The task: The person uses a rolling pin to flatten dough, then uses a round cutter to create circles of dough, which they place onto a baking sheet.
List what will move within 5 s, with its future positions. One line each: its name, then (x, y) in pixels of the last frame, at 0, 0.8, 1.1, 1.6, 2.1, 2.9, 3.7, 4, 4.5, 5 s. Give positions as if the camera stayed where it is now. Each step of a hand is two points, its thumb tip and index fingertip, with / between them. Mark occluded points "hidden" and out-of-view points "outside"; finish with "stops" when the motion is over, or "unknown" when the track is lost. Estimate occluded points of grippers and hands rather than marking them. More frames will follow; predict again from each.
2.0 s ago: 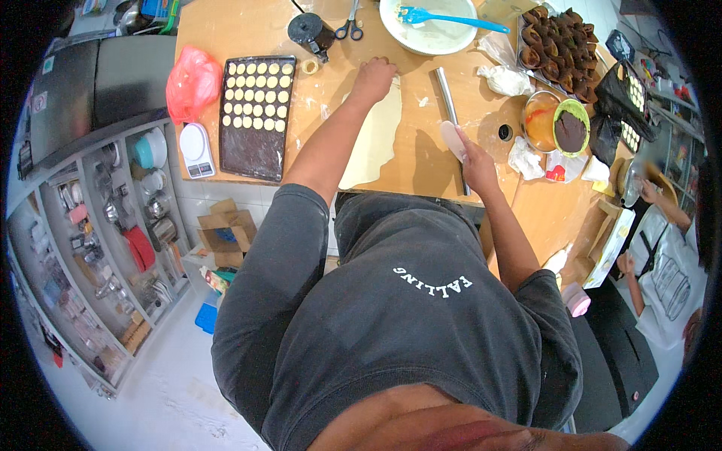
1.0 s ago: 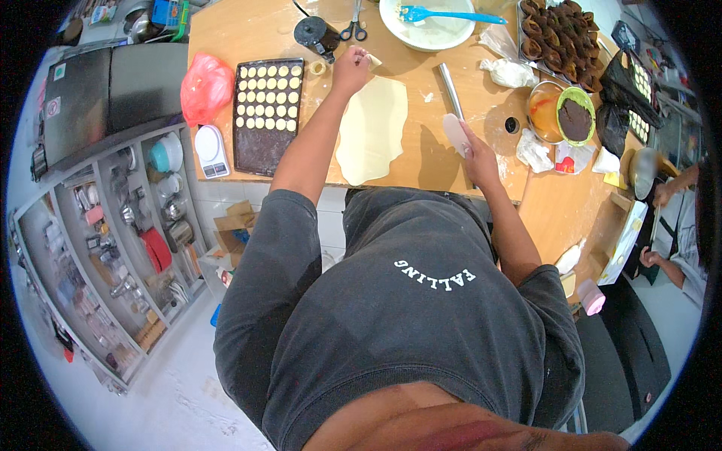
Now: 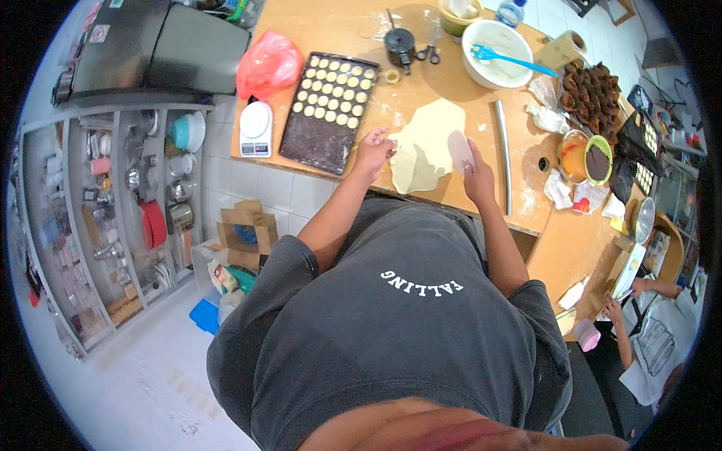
white plastic dough scraper: (459, 150) (400, 145) (434, 167) (482, 158) (472, 114) (471, 112) (477, 166) (469, 181) (468, 172) (473, 138)
small bunch of dough trimmings: (390, 144) (341, 129) (353, 143) (399, 151) (409, 187) (404, 196) (393, 171) (390, 148) (401, 125) hidden
left hand: (394, 141)/(388, 131) (341, 132)/(339, 127) (352, 143)/(355, 134) (402, 149)/(402, 136) (413, 181)/(408, 172) (405, 184)/(401, 179) (398, 164)/(396, 161) (396, 153)/(396, 147) (399, 141)/(403, 125) (414, 134)/(421, 114)
right hand: (467, 163)/(468, 137) (408, 159)/(413, 133) (437, 182)/(446, 159) (486, 169)/(493, 156) (481, 122)/(481, 109) (478, 117)/(479, 108) (480, 175)/(483, 171) (468, 188)/(479, 181) (460, 183)/(468, 180) (465, 152)/(471, 151)

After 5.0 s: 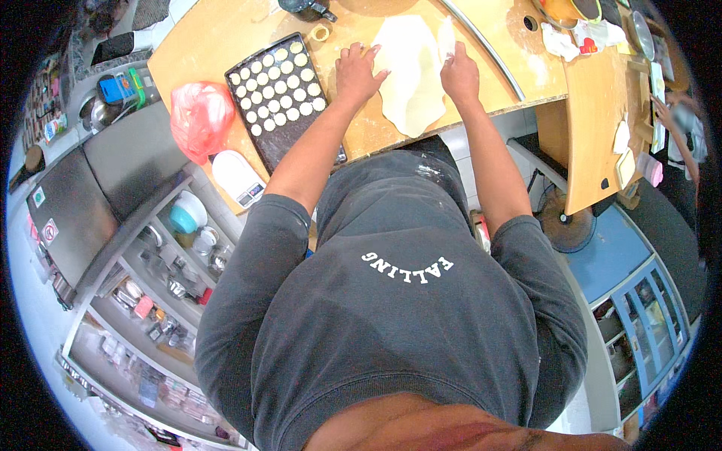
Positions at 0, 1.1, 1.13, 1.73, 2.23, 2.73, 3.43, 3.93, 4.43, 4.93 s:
white plastic dough scraper: (447, 38) (426, 16) (425, 16) (427, 17) (426, 15) (428, 17) (429, 18) (428, 20) (432, 31) (434, 45)
left hand: (385, 72)/(377, 48) (385, 69)/(377, 44) (385, 68)/(377, 44) (385, 68)/(377, 45) (385, 68)/(377, 45) (385, 68)/(377, 45) (385, 67)/(377, 43) (383, 81)/(368, 52) (383, 94)/(365, 67) (380, 104)/(363, 80)
right hand: (449, 57)/(454, 52) (437, 28)/(437, 23) (437, 28)/(437, 23) (434, 30)/(437, 25) (433, 31)/(436, 23) (433, 34)/(437, 26) (434, 31)/(437, 24) (433, 36)/(435, 29) (437, 46)/(440, 37) (439, 57)/(442, 48)

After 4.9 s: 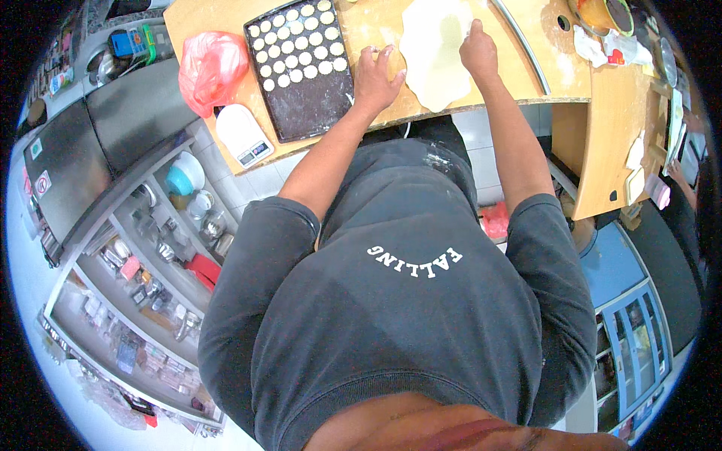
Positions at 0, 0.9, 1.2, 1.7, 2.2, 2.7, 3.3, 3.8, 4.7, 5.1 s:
white plastic dough scraper: (466, 25) (467, 54) (468, 69) (468, 86) (467, 94) (467, 98) (480, 118) (526, 94) (535, 58) (547, 62)
left hand: (404, 74)/(389, 47) (397, 80)/(391, 58) (398, 85)/(394, 62) (399, 86)/(396, 63) (406, 95)/(402, 75) (413, 96)/(412, 77) (429, 100)/(427, 81) (456, 98)/(458, 84) (470, 76)/(461, 62) (470, 62)/(468, 56)
right hand: (469, 37)/(474, 29) (472, 67)/(474, 60) (472, 79)/(474, 73) (470, 100)/(474, 92) (469, 110)/(472, 105) (469, 116)/(471, 111) (480, 133)/(485, 129) (525, 107)/(532, 102) (543, 70)/(544, 61) (554, 74)/(555, 64)

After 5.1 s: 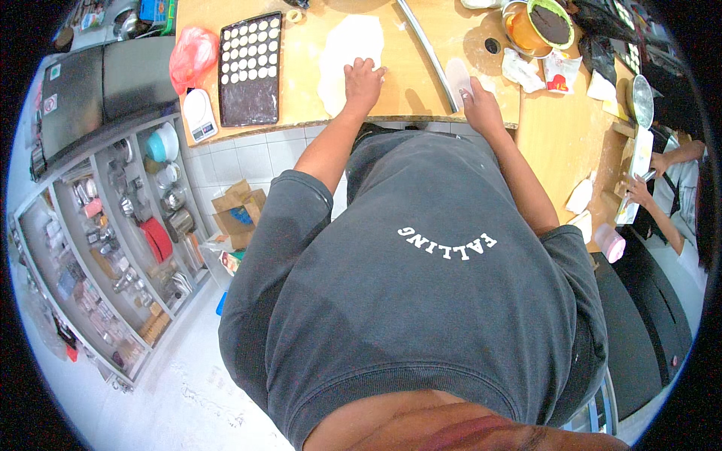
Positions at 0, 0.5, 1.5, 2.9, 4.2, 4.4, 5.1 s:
white plastic dough scraper: (458, 80) (459, 77) (442, 112) (437, 117) (434, 121) (433, 119) (433, 114)
small bunch of dough trimmings: hidden hidden hidden hidden (394, 67) (397, 61) (405, 8)
left hand: (383, 79)/(382, 74) (380, 79)/(377, 80) (384, 80)/(382, 77) (376, 78)/(377, 78) (392, 67)/(396, 65) (397, 61)/(400, 59) (406, 6)/(406, 1)
right hand: (463, 91)/(468, 83) (466, 90)/(471, 81) (441, 124)/(452, 118) (433, 130)/(444, 124) (432, 132)/(441, 130) (431, 132)/(442, 125) (431, 126)/(441, 121)

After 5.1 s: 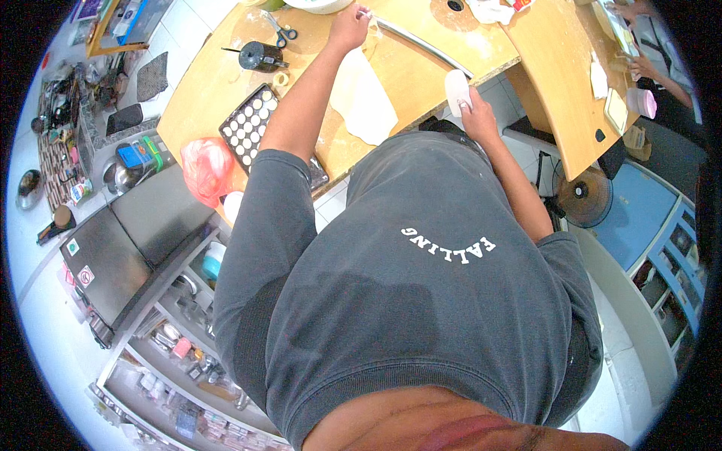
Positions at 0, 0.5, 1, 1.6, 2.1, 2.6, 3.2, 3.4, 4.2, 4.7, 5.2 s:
white plastic dough scraper: (457, 91) (458, 88) (468, 65) (457, 44) (453, 35) (448, 28) (449, 25) (448, 26) (454, 22) (446, 23) (446, 22)
small bunch of dough trimmings: (369, 18) (389, 42) (409, 69) (405, 69) (411, 73) (411, 77) (408, 72) (405, 72) (397, 79) (403, 57) (397, 74)
left hand: (368, 16)/(364, 12) outside (415, 69)/(408, 57) (410, 78)/(395, 61) (412, 81)/(403, 62) (416, 87)/(408, 74) (407, 82)/(399, 74) (412, 82)/(400, 71) (401, 86)/(393, 78) (411, 60)/(404, 53) (404, 80)/(396, 77)
right hand: (462, 102)/(466, 93) (463, 98)/(469, 91) (476, 75)/(478, 67) (465, 51)/(463, 42) (463, 41)/(458, 31) (456, 34)/(452, 26) (458, 30)/(451, 16) (458, 30)/(450, 18) (463, 27)/(458, 18) (456, 26)/(453, 18) (456, 27)/(451, 16)

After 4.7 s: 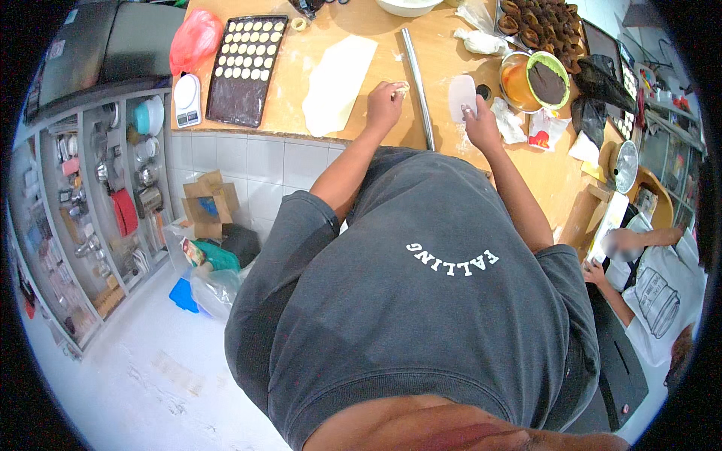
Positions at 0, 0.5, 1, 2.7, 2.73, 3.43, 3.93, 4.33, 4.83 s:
white plastic dough scraper: (461, 97) (462, 96) (465, 103) (396, 99) (390, 98) (320, 116) (313, 117) (310, 117) (313, 123)
small bunch of dough trimmings: (400, 89) (385, 96) hidden hidden hidden hidden hidden hidden hidden
left hand: (402, 97)/(404, 87) (385, 106)/(382, 98) (396, 100)/(395, 93) (294, 126)/(308, 129) (292, 125)/(305, 129) (314, 123)/(301, 125) (315, 125)/(299, 125) (313, 125)/(300, 124) (308, 123)/(300, 126)
right hand: (466, 106)/(471, 99) (464, 107)/(471, 96) (467, 113)/(474, 102) (406, 112)/(407, 94) (401, 112)/(401, 93) (335, 123)/(325, 108) (326, 123)/(317, 110) (324, 126)/(312, 109) (320, 126)/(311, 115)

